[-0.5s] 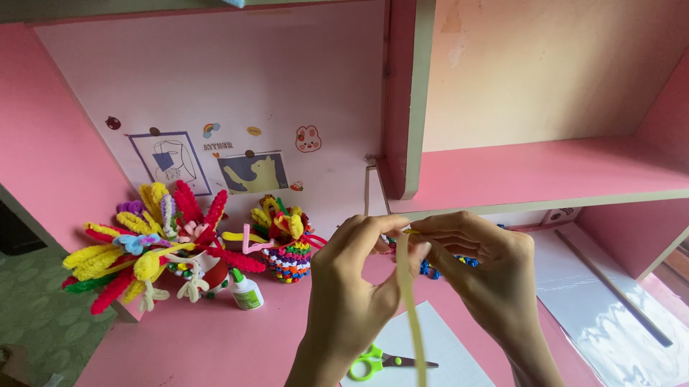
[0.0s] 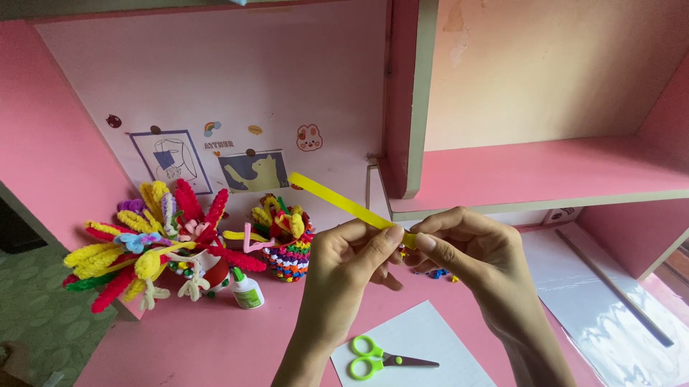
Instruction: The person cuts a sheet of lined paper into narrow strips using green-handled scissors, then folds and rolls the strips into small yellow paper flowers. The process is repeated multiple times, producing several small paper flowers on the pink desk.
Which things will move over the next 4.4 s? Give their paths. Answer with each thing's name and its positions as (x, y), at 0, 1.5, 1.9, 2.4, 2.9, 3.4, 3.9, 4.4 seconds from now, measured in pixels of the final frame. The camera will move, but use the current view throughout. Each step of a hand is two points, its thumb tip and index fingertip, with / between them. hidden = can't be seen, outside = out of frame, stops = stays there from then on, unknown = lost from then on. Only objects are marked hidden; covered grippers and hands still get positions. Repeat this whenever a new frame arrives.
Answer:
yellow paper strip: (353, 209) (369, 232) (368, 230) (363, 236) (370, 231) (376, 237) (373, 235) (381, 233)
left hand: (397, 229)/(409, 242) (408, 240)/(413, 240) (416, 239)/(424, 239) (397, 230)/(412, 232) (408, 234)/(412, 234) (411, 239)/(411, 237) (404, 230)/(413, 226) (410, 235)/(421, 238)
right hand: (419, 240)/(417, 243) (427, 232)/(418, 236) (424, 233)/(404, 230) (423, 231)/(406, 221) (429, 233)/(408, 228) (422, 238)/(408, 226) (426, 229)/(415, 229) (429, 232)/(417, 235)

